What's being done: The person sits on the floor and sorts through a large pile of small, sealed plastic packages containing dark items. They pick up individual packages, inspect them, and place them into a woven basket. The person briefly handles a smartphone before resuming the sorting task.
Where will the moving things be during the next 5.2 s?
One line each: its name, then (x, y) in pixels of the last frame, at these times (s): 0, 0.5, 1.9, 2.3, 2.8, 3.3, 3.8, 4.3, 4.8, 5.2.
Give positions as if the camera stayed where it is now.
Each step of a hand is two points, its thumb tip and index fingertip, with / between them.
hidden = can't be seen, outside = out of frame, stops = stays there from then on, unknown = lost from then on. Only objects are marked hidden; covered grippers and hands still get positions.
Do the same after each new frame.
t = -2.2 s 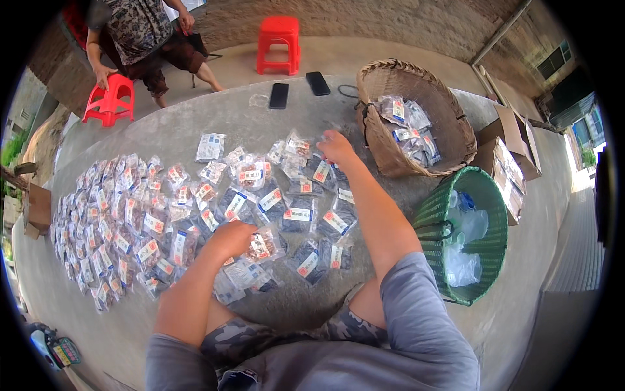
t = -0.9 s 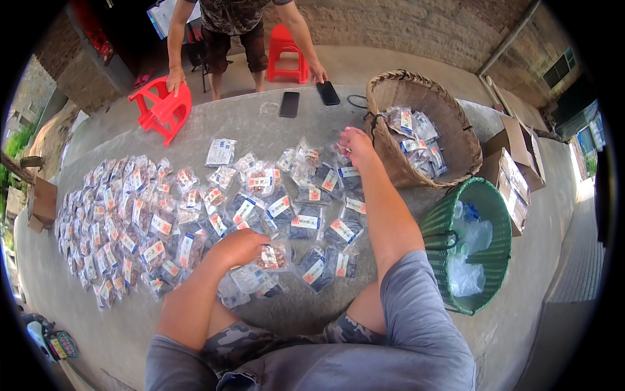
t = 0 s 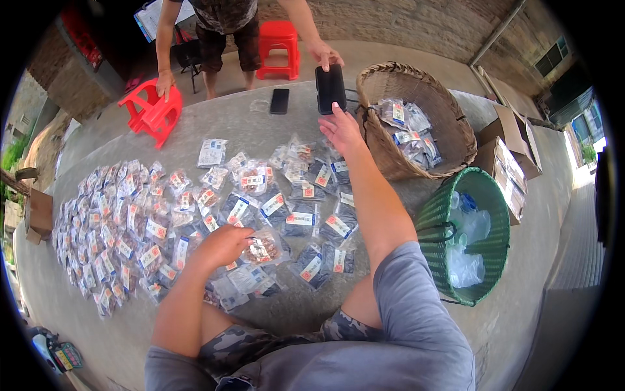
black smartphone: (330, 89) (367, 81) (312, 168) (307, 176) (288, 218) (249, 200) (245, 197) (244, 194) (336, 208) (387, 248)
clear packet of brown and white slices: (263, 248) (268, 251) (254, 211) (256, 208) hidden hidden hidden hidden hidden (268, 213)
left hand: (250, 242)/(250, 238) (254, 245)/(253, 242) (235, 210)/(232, 201) (237, 206)/(237, 197) (270, 208)/(286, 216) (227, 193)/(256, 191) (225, 192)/(256, 190) (225, 190)/(252, 187) (278, 214)/(275, 226) (266, 227)/(262, 220)
right hand: (335, 105)/(332, 109) (376, 89)/(373, 89) (328, 160)/(332, 159) (317, 163)/(331, 157) (288, 178)/(289, 182) (281, 205)/(272, 189) (280, 208)/(272, 186) (281, 195)/(275, 180) (345, 180)/(342, 187) (388, 230)/(391, 230)

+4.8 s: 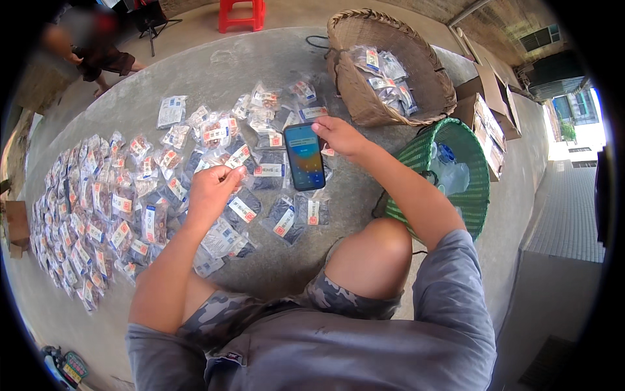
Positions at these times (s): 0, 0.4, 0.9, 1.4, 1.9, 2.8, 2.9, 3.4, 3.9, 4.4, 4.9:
black smartphone: (305, 156) (361, 198) (356, 201) (360, 205) (360, 205) (360, 205) (360, 205) (360, 197) (357, 179) (462, 195) (360, 163)
clear packet of brown and white slices: hidden (233, 170) (212, 186) (239, 175) (382, 23) (396, 53) stops
labelled packet of dark contents: (319, 149) (319, 149) (319, 149) (319, 149) (319, 149) (315, 159) (313, 164) (298, 164) stops
left hand: (241, 168)/(239, 181) (230, 184)/(225, 177) (202, 190)/(206, 180) (218, 179)/(226, 169) (198, 159)/(195, 137) (216, 169)/(219, 156) (217, 177)/(220, 164) (216, 178)/(218, 169) (223, 179)/(227, 170) (218, 182)/(221, 173) (225, 182)/(228, 174)
right hand: (312, 127)/(310, 134) (360, 179)/(363, 179) (360, 185)/(364, 192) (253, 183)/(246, 161) (357, 31)/(347, 30) (316, 169)/(316, 165) (315, 167)/(316, 160) (345, 211)/(372, 196) (348, 200)/(366, 180) (455, 209)/(471, 200) (353, 181)/(365, 170)

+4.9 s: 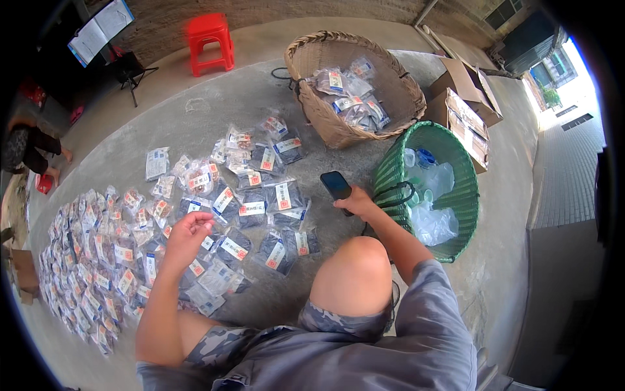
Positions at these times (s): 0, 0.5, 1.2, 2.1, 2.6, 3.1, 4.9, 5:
black smartphone: (338, 188) (343, 182) (412, 128) hidden hidden hidden hidden hidden
labelled packet of dark contents: (283, 195) (283, 195) (283, 195) (283, 195) (283, 195) (248, 181) (193, 243) (193, 243)
left hand: (209, 226)/(211, 218) (199, 236)/(201, 228) (195, 229)/(197, 220) (201, 237)/(203, 228) (199, 223)/(199, 209) (210, 228)/(207, 210) (161, 211)/(164, 203) (163, 212)/(166, 204)
right hand: (336, 206)/(346, 192) (329, 193)/(346, 190) (406, 152)/(433, 129) (430, 176)/(439, 179) (284, 193)/(299, 173) (260, 185)/(260, 179) (228, 295)/(215, 280) (226, 292)/(215, 278)

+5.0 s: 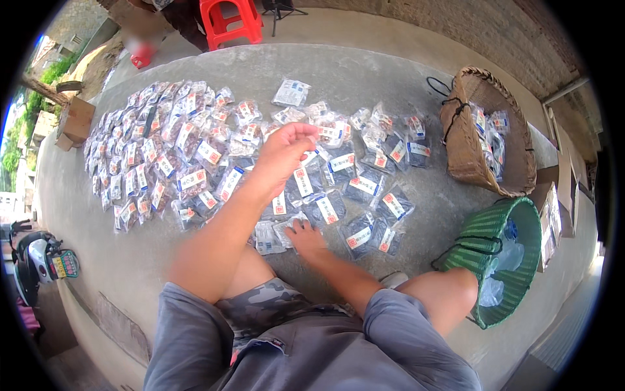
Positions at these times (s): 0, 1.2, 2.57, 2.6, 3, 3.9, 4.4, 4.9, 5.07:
dark packet with printed white back: (293, 231) (363, 147) (528, 100) (537, 104) hidden hidden hidden hidden hidden
labelled packet of black seeds: (394, 205) (394, 205) (394, 205) (394, 205) (394, 205) (359, 158) (363, 146) (510, 112) hidden
left hand: (313, 139)/(316, 134) (350, 141)/(351, 135) (336, 138)/(335, 127) (336, 138)/(335, 127) (338, 142)/(339, 132) (348, 154)/(345, 142) (347, 137)/(349, 135) (339, 145)/(339, 132) (339, 142)/(340, 131)
right hand: (292, 244)/(290, 226) (377, 165)/(371, 156) (513, 112)/(514, 103) (512, 111)/(514, 102) (401, 196)/(418, 179) (379, 161)/(371, 142) (372, 156)/(367, 153) (425, 133)/(420, 124) (380, 221)/(379, 210)

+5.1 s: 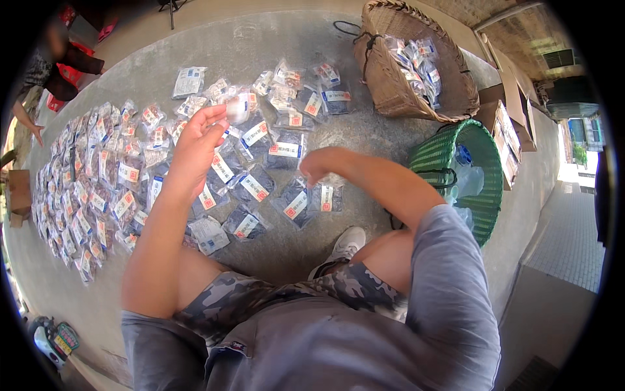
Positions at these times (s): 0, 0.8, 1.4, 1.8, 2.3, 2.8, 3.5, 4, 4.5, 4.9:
small labelled dark packet: (327, 197) (280, 172) (334, 170) (299, 189) stops
pale packet with printed white back: (154, 193) (154, 193) (154, 193) (155, 194) (153, 192) (274, 134) (391, 25) hidden hidden hidden
packet of red jujube slices: hidden (175, 242) (175, 242) (175, 242) (175, 242) (175, 242) (175, 242) (172, 238) (150, 205) (250, 114)
left hand: (226, 119)/(227, 106) (150, 116)/(158, 104) (210, 252)/(199, 241) (178, 216)/(153, 199) (146, 209)/(150, 192) (244, 138)/(243, 121) (169, 187)/(167, 180) (191, 237)/(176, 220) (150, 194)/(144, 190) (227, 90)/(227, 86)
right hand: (311, 182)/(307, 170) (288, 150)/(289, 142) (333, 161)/(333, 154) (310, 168)/(313, 163) (295, 176)/(290, 159) (272, 125)/(263, 112) (394, 35)/(388, 31) (315, 97)/(311, 96) (296, 168)/(294, 158) (262, 126)/(253, 117)

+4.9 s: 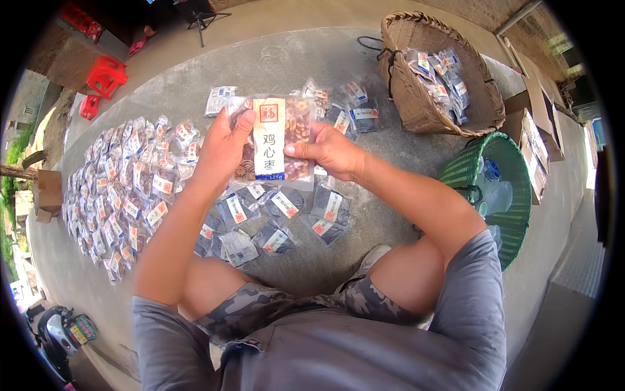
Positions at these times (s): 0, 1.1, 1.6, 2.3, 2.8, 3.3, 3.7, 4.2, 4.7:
packet of red jujube slices: (270, 139) (316, 155) (377, 123) (442, 93) hidden hidden hidden hidden hidden
grey packet with printed white back: (237, 247) (237, 247) (240, 246) (223, 190) (221, 154) (231, 137) (240, 135) (270, 151) hidden
packet of red jujube slices: (265, 125) (265, 125) (265, 125) (285, 137) (288, 100) (274, 169) (276, 173) (289, 183) (435, 37)
left hand: (252, 114)/(254, 109) (237, 142)/(241, 141) (234, 251)/(218, 233) (202, 173)/(204, 176) (200, 120)/(216, 127) (216, 127)/(236, 124) (249, 155)/(251, 138) (271, 172)/(275, 154) (224, 150)/(218, 123)
right hand: (288, 148)/(280, 139) (325, 150)/(320, 139) (341, 197)/(336, 187) (299, 152)/(306, 135) (322, 90)/(303, 87) (293, 145)/(278, 141) (289, 160)/(273, 143) (299, 172)/(285, 159) (454, 48)/(451, 38)

